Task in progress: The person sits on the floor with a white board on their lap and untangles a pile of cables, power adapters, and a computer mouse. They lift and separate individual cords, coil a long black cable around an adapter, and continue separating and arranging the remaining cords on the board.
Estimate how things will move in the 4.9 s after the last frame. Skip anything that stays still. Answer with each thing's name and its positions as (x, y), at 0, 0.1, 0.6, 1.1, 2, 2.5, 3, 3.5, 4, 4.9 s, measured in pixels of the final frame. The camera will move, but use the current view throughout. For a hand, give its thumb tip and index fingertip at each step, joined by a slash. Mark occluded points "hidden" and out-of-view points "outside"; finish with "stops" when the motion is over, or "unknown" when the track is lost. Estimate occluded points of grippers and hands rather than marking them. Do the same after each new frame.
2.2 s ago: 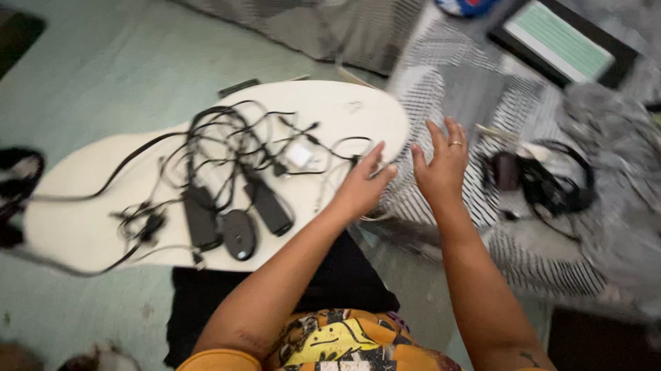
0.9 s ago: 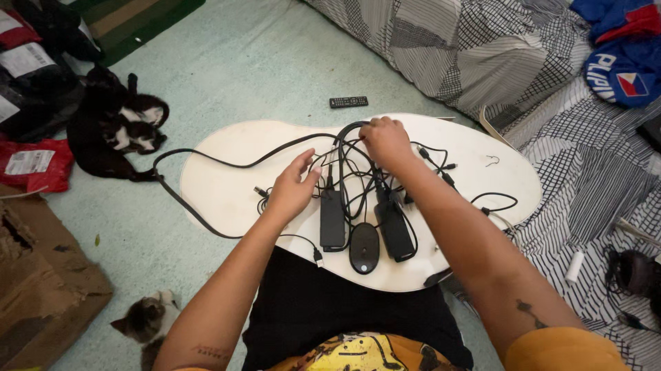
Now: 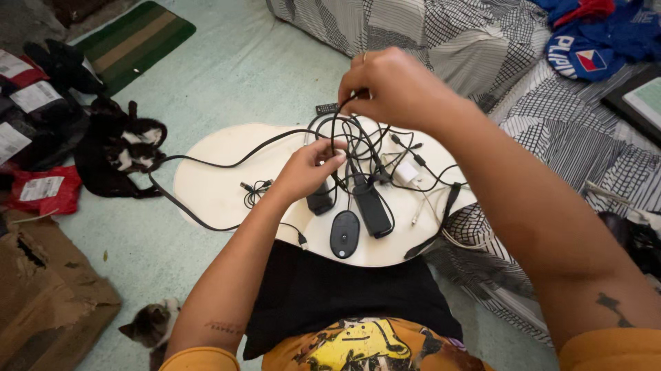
black power adapter with white-edged label: (319, 199) (322, 195) (327, 164) (342, 171) (339, 146) (325, 76) (311, 115) (259, 167) (233, 190) (271, 189)
long black power cord: (346, 129) (347, 126) (359, 120) (358, 122) (375, 128) (360, 150) (342, 164) (342, 164) (340, 162) (427, 129)
left hand: (345, 158)/(347, 147) (344, 160)/(346, 150) (333, 187)/(335, 167) (332, 211)/(332, 204) (355, 153)/(338, 122) (345, 107)/(321, 78) (329, 131)/(308, 112) (278, 165)/(274, 161) (244, 176)/(259, 178) (291, 178)/(300, 180)
right hand: (347, 110)/(346, 100) (350, 105)/(350, 93) (383, 67)/(388, 56) (438, 12)/(446, 20) (563, 1)/(562, 29) (433, 118)/(439, 108) (374, 187)/(366, 186) (365, 209)/(363, 193) (364, 157)/(351, 146) (465, 104)/(451, 102)

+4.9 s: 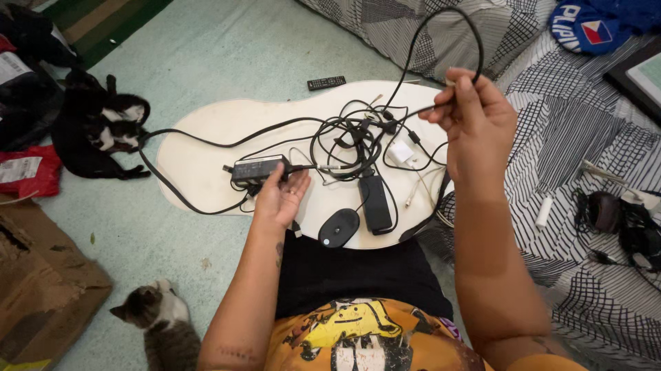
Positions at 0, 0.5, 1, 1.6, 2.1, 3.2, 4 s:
black power adapter with white-edged label: (258, 171) (263, 158) stops
long black power cord: (423, 106) (429, 148) (412, 164) (330, 142) (323, 152) (340, 107) (438, 102)
left hand: (282, 158)/(291, 160) (373, 168)/(354, 153) (368, 161)/(360, 157) (314, 151)/(323, 137) (324, 170)/(322, 141) (305, 139)/(323, 156) (324, 148)/(320, 142)
right hand: (464, 79)/(449, 76) (472, 128)/(459, 123) (458, 152)/(455, 145) (434, 155)/(425, 142) (340, 146)/(325, 127) (385, 22)/(372, 23) (509, 17)/(515, 42)

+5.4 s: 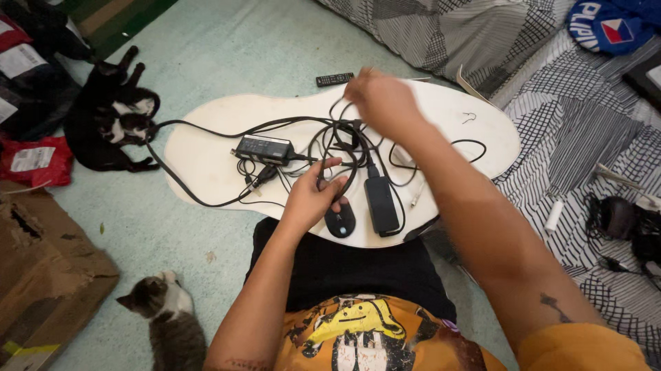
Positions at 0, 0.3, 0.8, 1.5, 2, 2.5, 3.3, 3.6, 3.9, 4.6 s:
long black power cord: (341, 149) (342, 155) (412, 147) (325, 144) (319, 137) (349, 115) (328, 137) (343, 148) (347, 152) (387, 139)
left hand: (346, 180)/(340, 161) (344, 184)/(333, 160) (314, 182)/(292, 161) (307, 162)/(301, 137) (295, 141)/(308, 140) (257, 127)/(276, 129) (294, 118)/(310, 107) (341, 162)/(343, 121) (346, 167)/(348, 146) (288, 205)/(301, 191)
right hand: (348, 96)/(346, 96) (438, 12)/(436, 15) (559, 89)/(554, 92) (374, 165)/(382, 144) (333, 138)/(334, 133) (515, 28)/(495, 33) (399, 136)/(396, 110) (362, 158)/(352, 140) (350, 164)/(351, 147) (424, 138)/(436, 123)

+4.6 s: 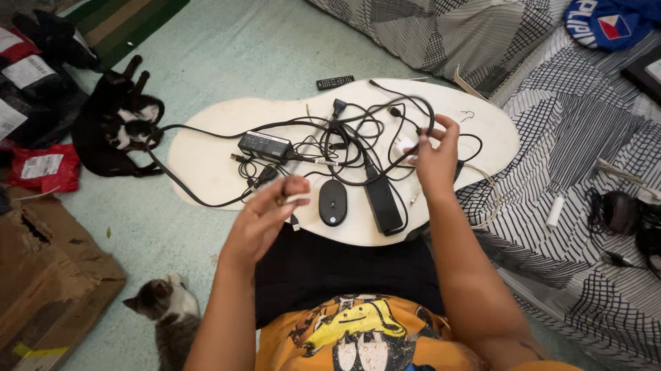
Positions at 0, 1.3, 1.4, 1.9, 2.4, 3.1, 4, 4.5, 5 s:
long black power adapter with yellow sticker: (383, 204) (383, 204) (383, 204) (383, 204) (383, 204) (379, 199) (446, 80) (486, 48) (530, 14)
long black power cord: (387, 139) (384, 137) (381, 142) (373, 119) (370, 111) (348, 152) (338, 145) (344, 149) (350, 152)
left hand: (289, 205)/(302, 191) (396, 189)/(383, 165) (377, 168)/(364, 139) (296, 113)/(295, 108) (219, 106)/(218, 98) (322, 162)/(304, 136) (358, 182)/(339, 153) (303, 152)/(277, 133) (327, 127)/(324, 107)
right hand: (423, 138)/(435, 123) (406, 141)/(404, 116) (403, 150)/(389, 132) (639, 111)/(656, 95) (548, 129)/(552, 113) (371, 214)/(389, 170) (432, 69)/(475, 14) unknown

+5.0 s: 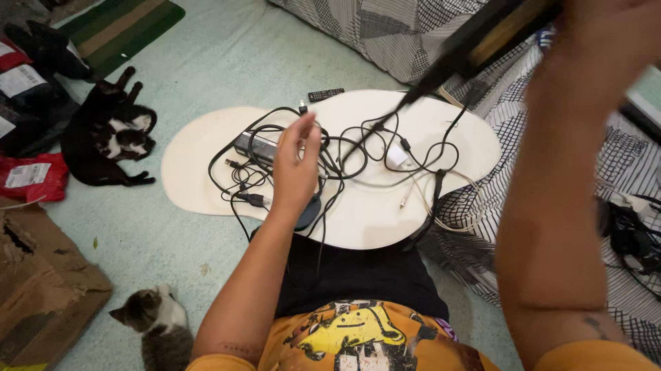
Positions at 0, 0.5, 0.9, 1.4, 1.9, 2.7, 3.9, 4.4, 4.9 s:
long black power adapter with yellow sticker: (501, 31) (374, 129) (331, 128) (320, 126) (351, 151) (380, 167) hidden (391, 152) (391, 152)
long black power cord: (341, 155) (357, 212) (357, 212) (357, 212) (357, 212) (357, 212) (322, 143) (326, 130) (368, 96)
left hand: (319, 135)/(316, 116) (391, 182)/(376, 129) (351, 164)/(354, 168) (333, 160)/(342, 159) (357, 209)/(338, 172) (345, 230)/(337, 205) (337, 148)/(334, 136) (312, 142)/(307, 121) (304, 141)/(297, 120)
right hand: outside (359, 107)/(397, 38) (407, 91)/(414, 68) (344, 185)/(341, 158) (362, 199)/(368, 162) (384, 195)/(405, 174) (340, 160)/(346, 158) (381, 153)/(377, 152) (489, 161)/(483, 152)

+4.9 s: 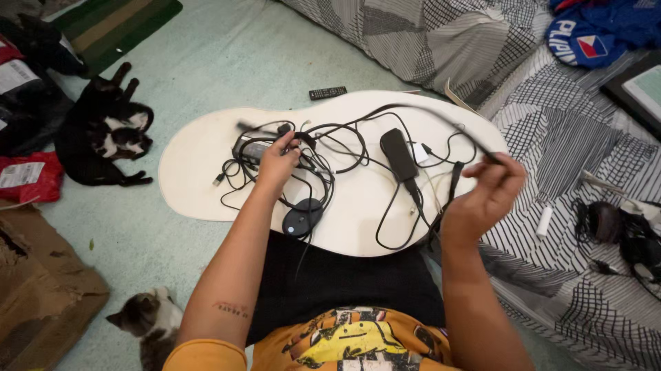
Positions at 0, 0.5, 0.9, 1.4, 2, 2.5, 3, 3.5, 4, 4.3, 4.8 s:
long black power cord: (387, 111) (395, 157) (403, 127) (371, 185) (345, 231) (357, 208) (376, 177) (453, 141) (517, 182) (433, 214) (351, 224)
left hand: (306, 142)/(299, 120) (351, 151)/(336, 120) (331, 113)/(327, 123) (324, 179)/(323, 167) (362, 224)/(356, 187) (341, 228)/(345, 199) (313, 163)/(308, 148) (325, 169)/(317, 123) (352, 179)/(355, 177) (234, 135)/(246, 137) (235, 166)/(244, 161)
right hand: (498, 166)/(492, 157) (453, 197)/(446, 188) (453, 184)/(446, 174) (400, 188)/(390, 182) (350, 172)/(348, 158) (351, 121)/(347, 105) (398, 101)/(382, 89) (488, 31)/(477, 39) (571, 91)/(554, 88) (449, 153)/(448, 137) (413, 191)/(416, 182)

